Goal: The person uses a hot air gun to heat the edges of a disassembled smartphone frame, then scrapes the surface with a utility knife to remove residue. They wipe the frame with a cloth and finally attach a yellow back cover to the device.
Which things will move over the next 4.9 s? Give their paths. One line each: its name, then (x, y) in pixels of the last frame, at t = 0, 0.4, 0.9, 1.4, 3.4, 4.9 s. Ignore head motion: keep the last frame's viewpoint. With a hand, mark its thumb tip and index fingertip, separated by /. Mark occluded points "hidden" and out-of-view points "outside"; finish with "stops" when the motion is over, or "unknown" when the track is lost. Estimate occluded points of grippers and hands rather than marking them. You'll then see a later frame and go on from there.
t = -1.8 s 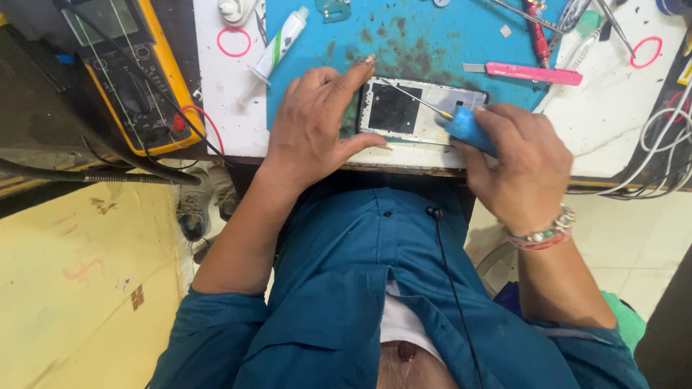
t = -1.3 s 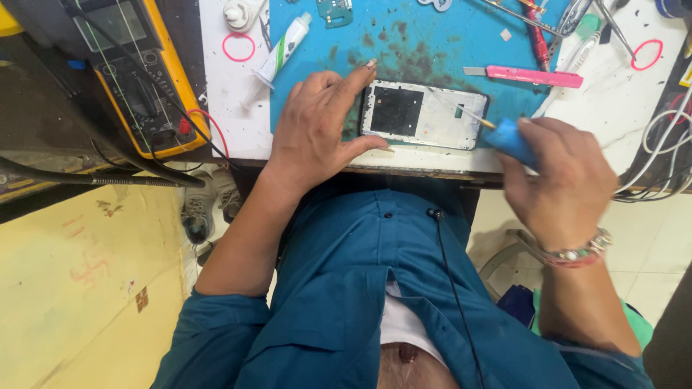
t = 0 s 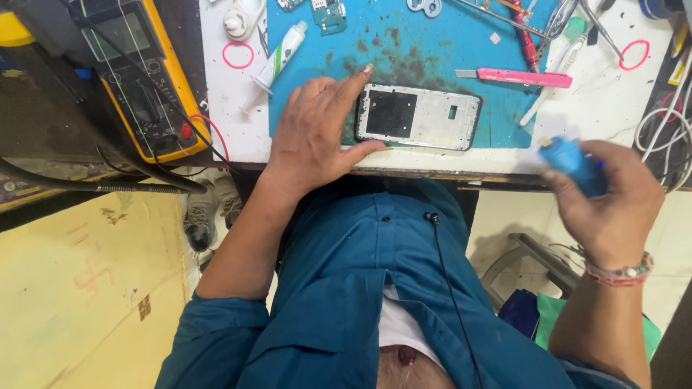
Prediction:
smartphone frame with silver plate: (418, 118) (401, 95) (440, 74) (418, 95) (391, 113) (374, 114)
blue rotary glue remover tool: (575, 168) (617, 106) (644, 112) stops
left hand: (382, 148)/(365, 68) (386, 135)/(356, 32) (453, 113)/outside (437, 135)/(413, 42) (389, 154)/(376, 79) (403, 153)/(403, 125)
right hand: (559, 174)/(586, 155) (593, 125)/(635, 100) (518, 114)/(551, 99) (520, 116)/(545, 101) outside (432, 111)/(443, 117)

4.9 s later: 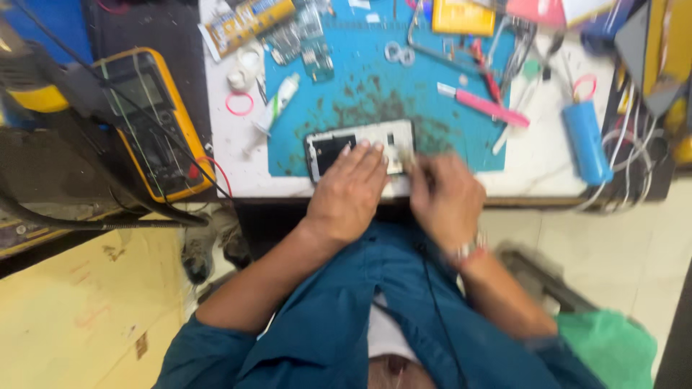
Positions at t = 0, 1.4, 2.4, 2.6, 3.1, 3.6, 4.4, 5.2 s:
smartphone frame with silver plate: (360, 152) (375, 151) (387, 157) (380, 156) (367, 154) (381, 159) (392, 160) (374, 159)
small grey wiping cloth: (407, 160) (433, 200) (437, 162) (369, 125) (353, 115) (412, 151) (487, 189) (466, 187)
left hand: (387, 185)/(386, 160) (394, 184)/(386, 123) (408, 202)/(407, 177) (410, 204)/(410, 179) (406, 200)/(405, 175) (405, 199)/(404, 174) (409, 204)/(430, 153) (361, 166)/(348, 141)
right hand: (409, 149)/(419, 154) (439, 203)/(442, 203) (438, 162)/(442, 151) (383, 131)/(388, 124) (376, 127)/(387, 127) (408, 143)/(416, 141) (489, 191)/(494, 193) (472, 186)/(475, 187)

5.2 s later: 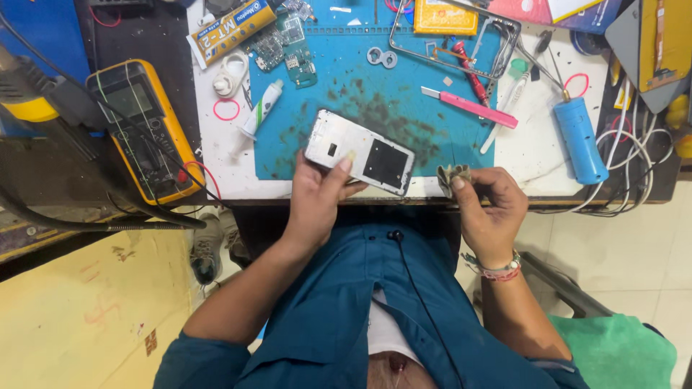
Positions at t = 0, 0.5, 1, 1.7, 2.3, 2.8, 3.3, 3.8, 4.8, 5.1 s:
small grey wiping cloth: (453, 178) (392, 145) (404, 143) (305, 110) (398, 168) (410, 166) (391, 180) (391, 185) (528, 111) (514, 151)
left hand: (345, 160)/(333, 135) (382, 197)/(367, 163) (387, 193)/(373, 163) (383, 194)/(371, 164) (378, 192)/(369, 163) (380, 193)/(370, 163) (373, 195)/(370, 163) (372, 190)/(370, 162) (374, 194)/(374, 162) (380, 197)/(394, 136)
right hand: (459, 177)/(463, 178) (404, 154)/(408, 145) (397, 145)/(405, 140) (322, 121)/(337, 119) (420, 180)/(414, 176) (421, 179)/(416, 176) (411, 181)/(411, 177) (419, 191)/(413, 179) (534, 111)/(542, 116) (523, 154)/(526, 150)

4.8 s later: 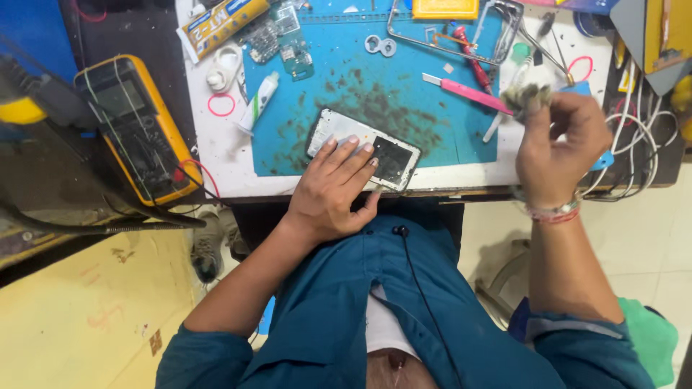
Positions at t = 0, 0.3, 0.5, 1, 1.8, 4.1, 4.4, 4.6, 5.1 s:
smartphone frame with silver plate: (363, 148) (359, 152) (369, 162) (388, 189) (383, 203) (343, 152) stops
small grey wiping cloth: (527, 100) (514, 142) (478, 175) (445, 166) (451, 151) hidden hidden (575, 30) (575, 30)
yellow display packaging: (446, 9) (446, 9) (446, 9) (446, 9) (446, 9) hidden hidden (373, 62) (218, 11)
left hand: (374, 195)/(372, 163) (380, 198)/(391, 136) (391, 198)/(398, 131) (399, 174)/(402, 137) (385, 177)/(384, 162) (308, 141)/(292, 123) (341, 160)/(325, 137) (376, 169)/(330, 88) (245, 18)/outside
right hand: (533, 100)/(541, 105) (524, 145)/(526, 140) (490, 168)/(482, 152) (424, 165)/(428, 165) (450, 164)/(444, 129) unknown

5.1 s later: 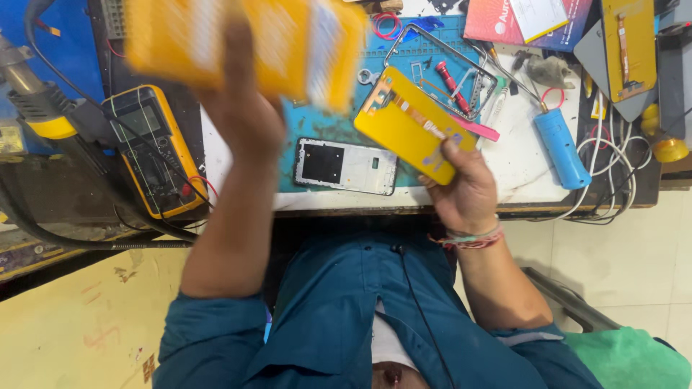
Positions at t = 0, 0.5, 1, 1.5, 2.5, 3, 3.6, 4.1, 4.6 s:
smartphone frame with silver plate: (345, 166) (345, 166) (345, 166) (325, 163) (329, 169) (329, 167) (323, 168) (346, 185) (350, 186)
yellow display packaging: (247, 45) outside stops
replacement display with yellow backing: (414, 125) (428, 170) (478, 172) (509, 169) (459, 189) (490, 187) (411, 191) (425, 187) (370, 187)
left hand: (267, 52)/(208, 20) (364, 147)/(379, 143) (329, 196)/(302, 133) (317, 201)/(295, 136) (259, 133)/(318, 90) (254, 136)/(320, 93) (271, 169)/(308, 98) (323, 216)/(347, 131) (336, 228)/(359, 141)
right hand: (452, 144)/(438, 127) (469, 171)/(458, 144) (462, 213)/(495, 131) (510, 202)/(521, 130) (461, 218)/(453, 142) (471, 217)/(487, 139) (392, 234)/(418, 156) (401, 229)/(435, 144) (364, 236)/(403, 161)

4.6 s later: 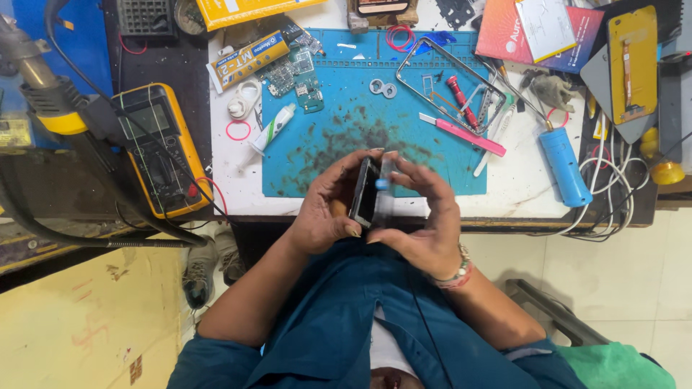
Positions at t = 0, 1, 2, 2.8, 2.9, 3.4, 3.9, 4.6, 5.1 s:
smartphone frame with silver plate: (364, 192) (336, 181) (343, 156) (363, 174) (362, 173) (362, 174) (374, 182) (379, 179) (379, 179)
replacement display with yellow backing: (383, 194) (337, 176) (343, 158) (363, 176) (362, 175) (361, 176) (374, 184) (378, 181) (379, 181)
left hand: (351, 233)/(373, 149) (315, 152)/(325, 125) (357, 168)/(345, 127) (351, 174)/(357, 148) (354, 175)/(358, 150) (350, 174)/(357, 150) (364, 181)/(372, 158) (370, 182)/(376, 159) (371, 185)/(370, 155)
right hand: (375, 243)/(416, 170) (393, 208)/(384, 189) (382, 213)/(376, 188) (384, 214)/(373, 207) (384, 215)/(373, 207) (383, 214)/(375, 199) (382, 177)/(395, 138) (380, 169)/(388, 143) (379, 171)/(387, 140)

